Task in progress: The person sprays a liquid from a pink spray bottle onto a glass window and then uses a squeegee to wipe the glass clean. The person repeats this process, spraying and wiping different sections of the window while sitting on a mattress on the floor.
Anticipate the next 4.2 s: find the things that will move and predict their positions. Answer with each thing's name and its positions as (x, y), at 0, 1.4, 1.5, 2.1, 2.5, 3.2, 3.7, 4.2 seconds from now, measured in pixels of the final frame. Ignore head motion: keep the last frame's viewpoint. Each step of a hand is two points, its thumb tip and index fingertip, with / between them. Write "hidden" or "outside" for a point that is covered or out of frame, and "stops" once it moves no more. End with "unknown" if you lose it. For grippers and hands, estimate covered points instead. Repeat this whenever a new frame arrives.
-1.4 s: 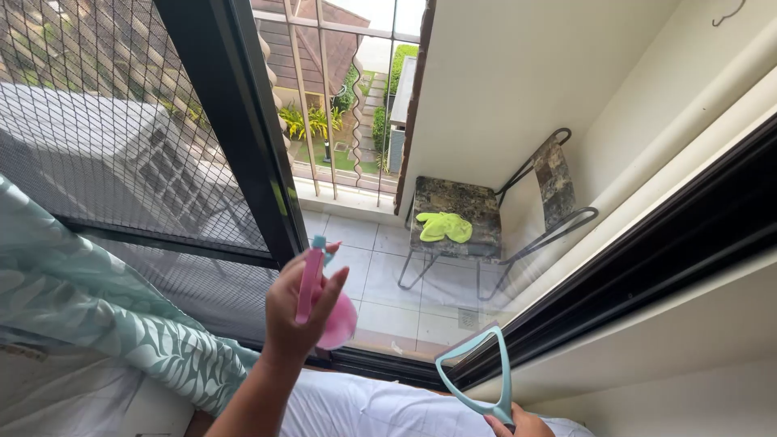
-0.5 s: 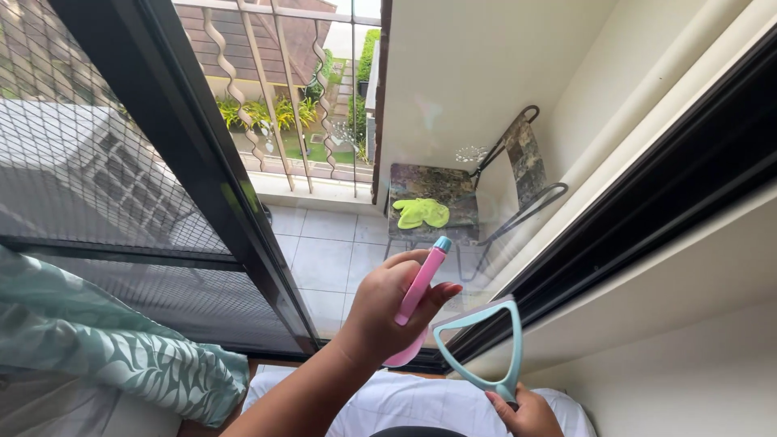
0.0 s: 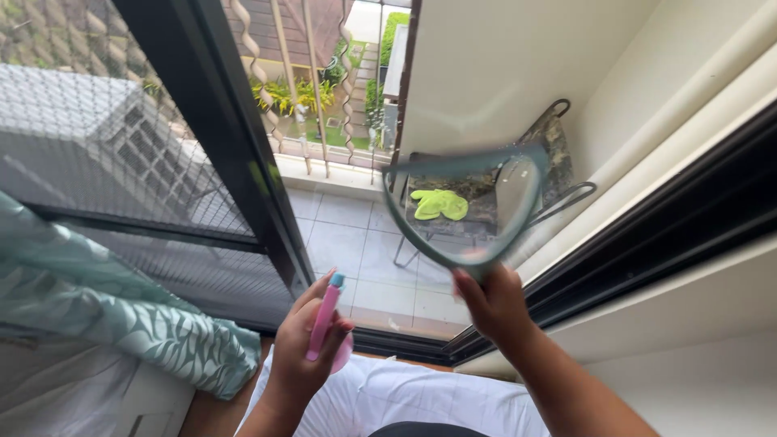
pink spray bottle: (330, 334) (282, 399) (271, 403) (296, 392) (300, 394) (321, 397) (309, 415) (315, 423)
light teal squeegee: (471, 231) (403, 117) (419, 241) (509, 222) (489, 189) (666, 141) (520, 297) (498, 323)
left hand: (354, 323)/(339, 327) (284, 383)/(284, 378) (279, 389)/(276, 385) (305, 378)/(302, 360) (307, 381)/(302, 374) (331, 383)/(327, 376) (319, 407)/(314, 397) (323, 412)/(320, 404)
right hand: (458, 272)/(460, 277) (387, 177)/(398, 179) (413, 267)/(427, 262) (501, 260)/(515, 253) (477, 230)/(490, 223) (644, 161)/(618, 169) (512, 309)/(518, 315) (499, 343)/(513, 344)

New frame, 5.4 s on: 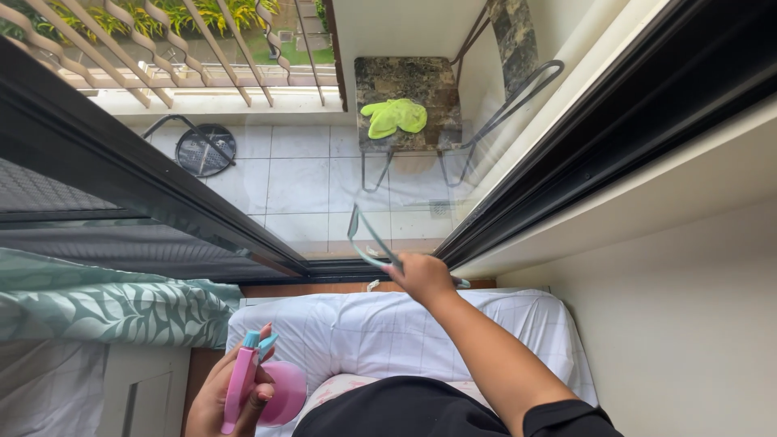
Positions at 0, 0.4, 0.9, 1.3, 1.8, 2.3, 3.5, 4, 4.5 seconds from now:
light teal squeegee: (384, 252) (470, 249) (460, 256) (495, 252) (489, 265) (484, 257) (434, 265) (453, 240) (430, 251)
left hand: (274, 386)/(266, 344) (269, 386)/(261, 342) (267, 391)/(261, 348) (256, 398)/(251, 365) (273, 380)/(269, 339) (284, 393)/(276, 365) unknown
right hand: (389, 268)/(406, 268) (473, 260)/(493, 265) (460, 269)/(478, 276) (493, 266)/(512, 273) (487, 280)/(503, 287) (482, 269)/(498, 279) (439, 262)/(437, 292) (458, 243)/(450, 264) (432, 261)/(439, 272)

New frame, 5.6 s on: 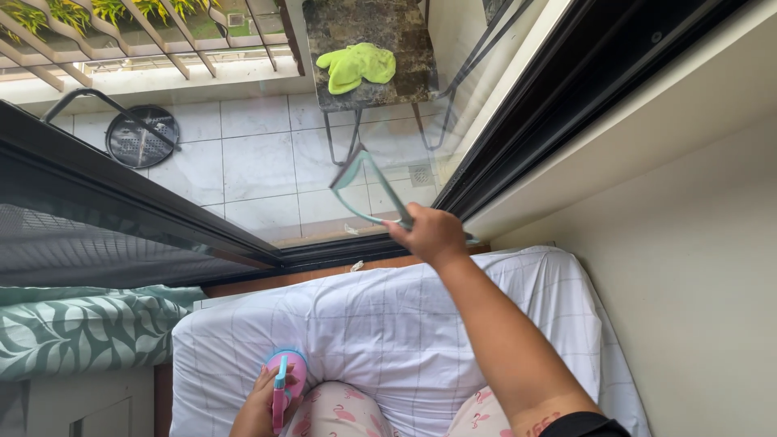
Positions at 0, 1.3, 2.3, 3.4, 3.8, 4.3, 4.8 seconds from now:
light teal squeegee: (381, 204) (473, 221) (433, 237) (461, 191) (431, 221) (423, 242) (425, 219)
left hand: (298, 399)/(294, 376) (303, 393)/(296, 382) (293, 388)/(285, 374) (293, 381)/(284, 374) (293, 381)/(284, 375) (293, 382)/(284, 376) (290, 382)/(282, 361)
right hand: (387, 224)/(414, 227) (466, 237)/(485, 241) (431, 235)/(431, 265) (454, 204)/(455, 225) (427, 227)/(430, 252) (414, 254)/(430, 264) (431, 236)/(446, 237)

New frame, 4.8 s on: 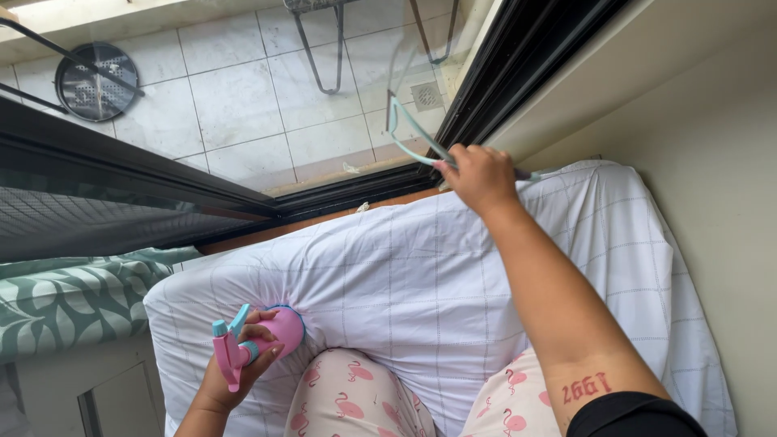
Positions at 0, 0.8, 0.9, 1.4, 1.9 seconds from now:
light teal squeegee: (425, 143) (474, 154) (489, 156) (496, 136) (497, 149)
left hand: (281, 352)/(271, 328) (280, 352)/(268, 348) stops
right hand: (435, 165)/(454, 165) (476, 171)/(493, 182) (484, 171)/(498, 181) (501, 153)/(517, 165) (495, 164)/(512, 178)

